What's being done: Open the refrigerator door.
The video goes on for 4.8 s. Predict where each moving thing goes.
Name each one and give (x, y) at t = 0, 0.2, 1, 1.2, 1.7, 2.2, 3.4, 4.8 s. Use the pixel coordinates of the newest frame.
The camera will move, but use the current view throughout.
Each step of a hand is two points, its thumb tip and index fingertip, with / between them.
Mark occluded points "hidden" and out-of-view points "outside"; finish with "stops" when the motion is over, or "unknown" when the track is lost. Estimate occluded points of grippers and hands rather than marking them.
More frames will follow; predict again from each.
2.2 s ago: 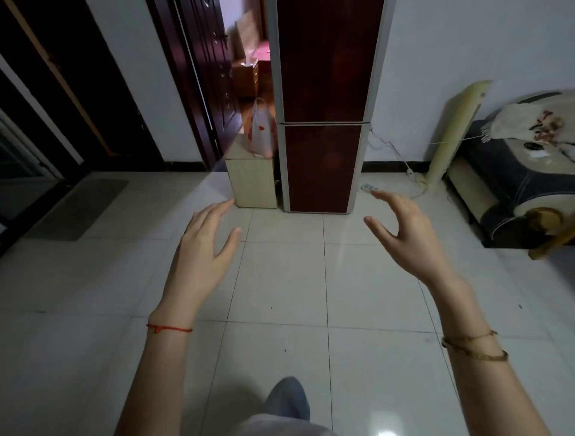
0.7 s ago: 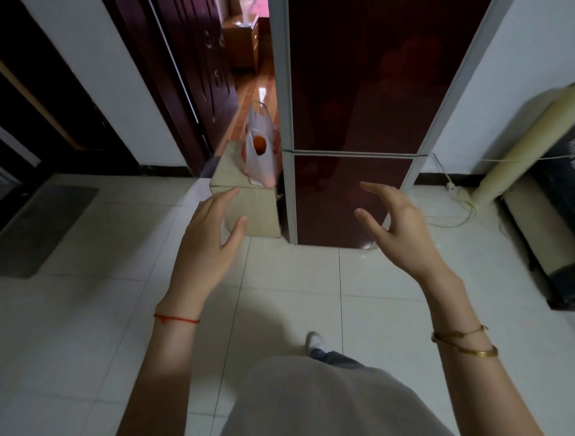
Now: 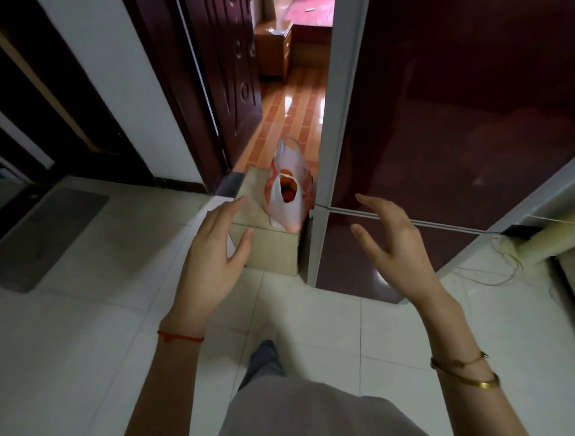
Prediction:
upper refrigerator door: (449, 103) (449, 103) (449, 103) (449, 103) (489, 70) (493, 60) (501, 106) outside
left hand: (250, 229)/(243, 198) (233, 184)/(229, 157) (254, 140)/(256, 117) (283, 127)/(285, 104) (321, 126)/(318, 107) (326, 126)/(322, 109) (316, 192)/(336, 174) (561, 297)/outside
right hand: (355, 227)/(358, 197) (320, 194)/(327, 169) (319, 131)/(331, 108) (328, 94)/(342, 65) (329, 28)/outside (327, 33)/outside (357, 102)/(394, 46) unknown

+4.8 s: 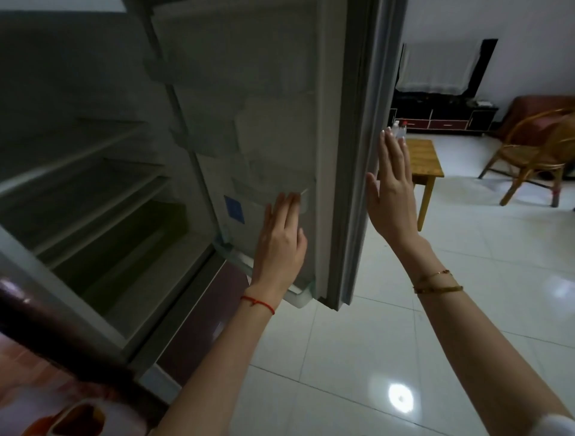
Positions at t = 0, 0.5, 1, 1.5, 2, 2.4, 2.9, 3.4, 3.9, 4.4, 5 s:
upper refrigerator door: (274, 148) (291, 123) (278, 117) (256, 113) (242, 117) (244, 121) (254, 125) (243, 210) stops
left hand: (299, 227)/(293, 193) (344, 186)/(343, 158) (350, 162)/(352, 136) (341, 146)/(345, 121) (340, 130)/(336, 112) (344, 126)/(337, 111) (347, 138)/(334, 123) (346, 196)/(329, 187) (344, 289)/(322, 284) (289, 373)/(258, 378) (113, 404)/(65, 420)
right hand: (372, 171)/(388, 137) (395, 130)/(401, 104) (380, 106)/(384, 87) (360, 99)/(356, 79) (340, 90)/(336, 74) (342, 91)/(340, 74) (356, 100)/(351, 84) (355, 146)/(341, 134) (337, 211)/(319, 200) (284, 269)/(260, 260) (145, 299)/(116, 293)

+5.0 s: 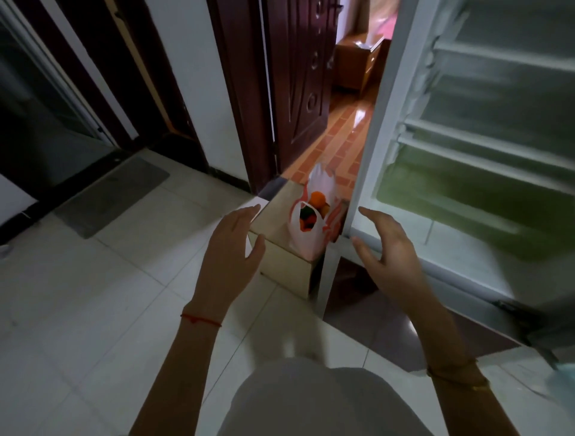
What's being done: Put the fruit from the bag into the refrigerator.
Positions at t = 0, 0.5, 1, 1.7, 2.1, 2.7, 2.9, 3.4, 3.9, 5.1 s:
white and red plastic bag of produce: (314, 218) (314, 218) (315, 213) (318, 227) (316, 221) (290, 227) (285, 231) (296, 238) (349, 260) (437, 257)
orange: (317, 199) (317, 199) (317, 199) (317, 199) (319, 189) (308, 215) (303, 224) (306, 239) (365, 262) (497, 259)
orange: hidden (309, 230) (309, 230) (309, 230) (304, 217) (271, 203) (265, 206) (266, 210) (317, 232) (419, 234)
left hand: (262, 235)/(256, 209) (269, 174)/(267, 167) (294, 175)/(288, 180) (303, 205)/(297, 208) (293, 182)/(293, 187) (262, 159)/(264, 163) (251, 160)/(257, 160) (251, 156)/(264, 149) (322, 148)/(339, 131) (434, 175)/(444, 156)
right hand: (354, 236)/(359, 208) (323, 179)/(325, 164) (321, 153)/(327, 142) (321, 169)/(323, 174) (323, 158)/(324, 162) (315, 172)/(314, 169) (310, 183)/(310, 177) (325, 191)/(331, 182) (427, 201)/(437, 189) outside

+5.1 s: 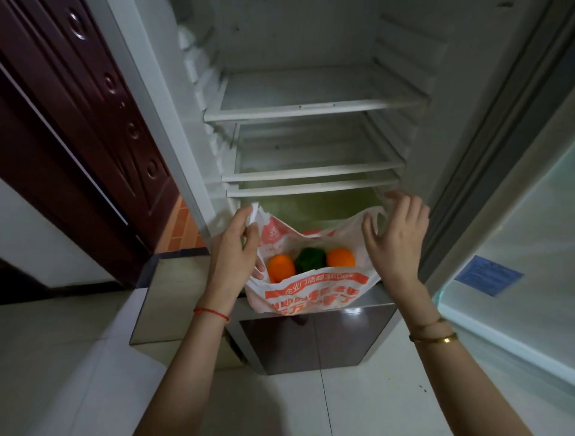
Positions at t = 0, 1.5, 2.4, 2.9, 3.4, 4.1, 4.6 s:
white and red plastic bag of produce: (312, 268) (311, 258) (315, 257) (311, 254) (311, 254) (319, 256) (321, 254)
orange: (341, 260) (337, 257) (300, 111) (242, 79) (234, 79) stops
orange: (281, 268) (280, 251) (285, 250) (281, 247) (279, 249) (279, 261) (278, 251)
left hand: (254, 225)/(255, 203) (271, 223)/(268, 200) (264, 211)/(260, 189) (259, 209)/(254, 188) (257, 211)/(253, 189) (251, 225)/(247, 207) (253, 220)/(248, 202)
right hand: (371, 212)/(388, 199) (333, 271)/(336, 241) (294, 130)/(309, 88) (235, 91)/(252, 60) (253, 98)/(272, 86) (276, 269)/(282, 248) (272, 271)/(280, 238)

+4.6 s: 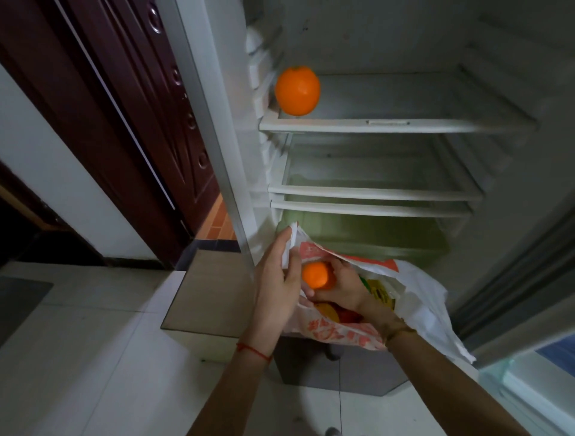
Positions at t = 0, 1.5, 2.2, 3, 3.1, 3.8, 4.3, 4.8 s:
white and red plastic bag of produce: (368, 298) (357, 294) (361, 297) (364, 300) (362, 301) (371, 304) (363, 299) (360, 296)
orange: (316, 275) (345, 81) (344, 89) stops
yellow apple: (326, 312) hidden hidden (320, 315) (319, 316) (369, 205) (429, 65) (404, 61)
left hand: (296, 247)/(293, 224) (303, 221)/(299, 197) (300, 226)/(297, 201) (295, 260)/(296, 235) (295, 261)/(295, 235) (310, 237)/(308, 213) (320, 228)/(319, 202) (311, 224)/(307, 201)
right hand: (307, 296)/(319, 259) (334, 107)/(368, 61) (352, 113)/(381, 88) (316, 318)/(328, 312) (317, 317)/(327, 310) (374, 225)/(375, 186) (414, 82)/(462, 27) (385, 83)/(430, 40)

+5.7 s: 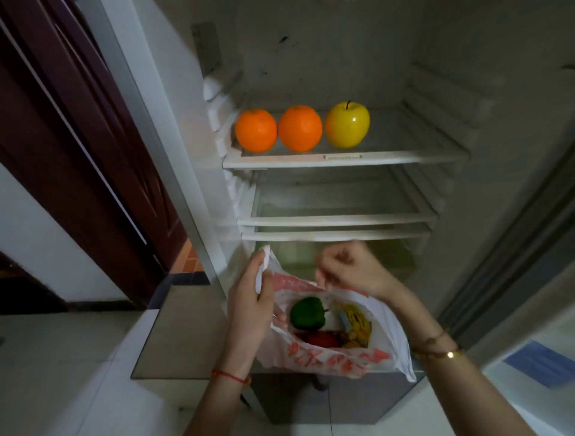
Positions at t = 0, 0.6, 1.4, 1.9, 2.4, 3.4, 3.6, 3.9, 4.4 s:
white and red plastic bag of produce: (331, 325) (334, 329) (334, 326) (344, 325) (338, 323) (338, 325) (339, 327) (336, 331) (335, 334)
orange: hidden (272, 326) (301, 281) (388, 155) (393, 109) (393, 123) stops
left hand: (268, 271)/(265, 244) (260, 299)/(256, 273) (276, 274)/(274, 247) (295, 258)/(290, 231) (292, 252)/(287, 226) (286, 258)/(282, 231) (278, 268)/(276, 240) (268, 289)/(268, 260) (261, 311)/(262, 286)
right hand: (320, 258)/(321, 279) (268, 334)/(266, 312) (302, 303)/(307, 261) (374, 177)/(409, 140) (372, 132)/(411, 77) (383, 127)/(415, 119) (384, 154)/(394, 156) (306, 308)/(315, 318) (280, 350)/(274, 323)

